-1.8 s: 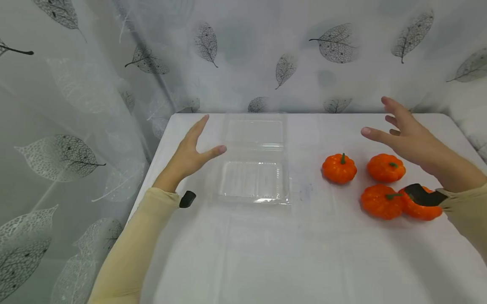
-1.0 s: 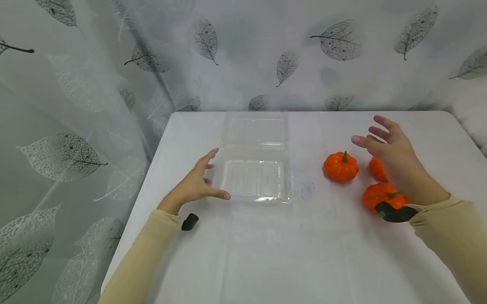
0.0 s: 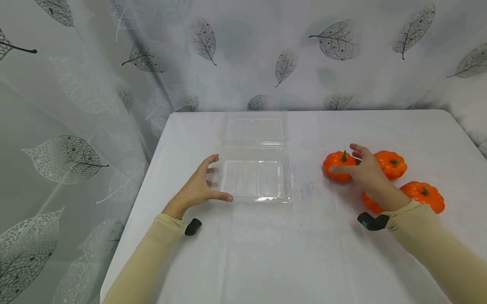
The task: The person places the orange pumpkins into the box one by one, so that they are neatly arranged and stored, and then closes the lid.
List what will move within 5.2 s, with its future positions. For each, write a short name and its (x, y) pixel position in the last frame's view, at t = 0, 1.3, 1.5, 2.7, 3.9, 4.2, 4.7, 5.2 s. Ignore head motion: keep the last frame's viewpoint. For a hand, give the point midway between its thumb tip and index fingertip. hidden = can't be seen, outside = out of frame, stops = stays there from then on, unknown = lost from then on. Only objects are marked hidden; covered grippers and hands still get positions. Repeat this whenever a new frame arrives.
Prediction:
small orange pumpkin: (339, 166) (326, 165) (321, 164) (280, 156) (252, 153) (254, 161) (254, 170) (256, 171)
right hand: (344, 155) (329, 163) (325, 162) (287, 156) (257, 153) (259, 159) (261, 168) (263, 169)

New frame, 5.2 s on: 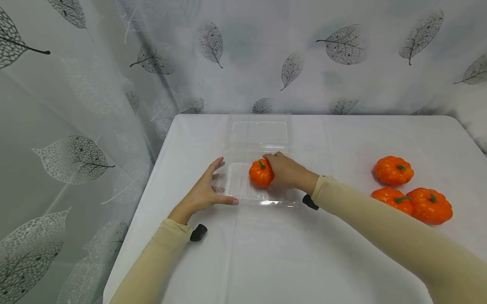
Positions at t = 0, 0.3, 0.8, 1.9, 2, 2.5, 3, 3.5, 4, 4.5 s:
small orange pumpkin: (262, 173) (263, 173) (264, 174) (252, 171) (250, 171) (244, 169) (240, 168) stops
right hand: (269, 172) (273, 168) (281, 170) (265, 172) (264, 172) (258, 173) (253, 173) (257, 170) (286, 165) (337, 170)

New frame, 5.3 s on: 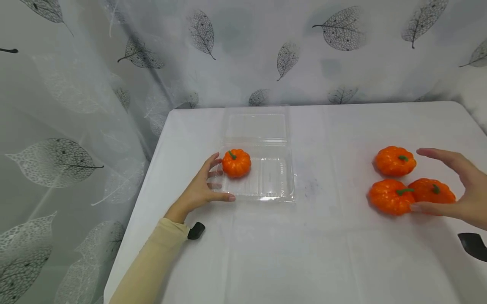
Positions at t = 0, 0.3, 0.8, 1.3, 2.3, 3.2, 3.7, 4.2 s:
small orange pumpkin: (390, 197) (390, 197) (390, 197) (390, 197) (387, 197) (361, 185) (330, 178) (307, 166)
right hand: (418, 177) (414, 186) (404, 198) (402, 200) (396, 201) (369, 186) (341, 176) (318, 165)

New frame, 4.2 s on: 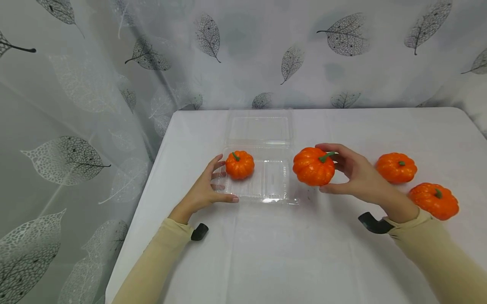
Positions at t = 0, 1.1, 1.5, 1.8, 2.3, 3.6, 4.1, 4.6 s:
small orange pumpkin: (314, 166) (281, 155) (275, 160) (273, 164) stops
right hand: (321, 168) (289, 156) (284, 162) (281, 166) (280, 168) (282, 168) (283, 166) (294, 167)

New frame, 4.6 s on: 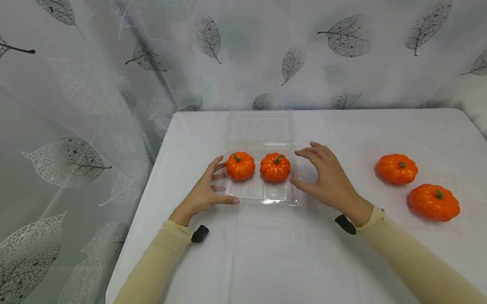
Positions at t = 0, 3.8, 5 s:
small orange pumpkin: (435, 203) hidden (359, 191)

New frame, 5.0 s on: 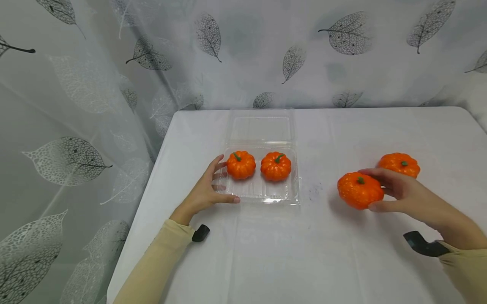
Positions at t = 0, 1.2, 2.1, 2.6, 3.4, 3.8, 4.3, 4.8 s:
small orange pumpkin: (361, 190) (277, 184) (252, 181) (246, 184) stops
right hand: (367, 188) (284, 178) (261, 175) (252, 178) (252, 180) stops

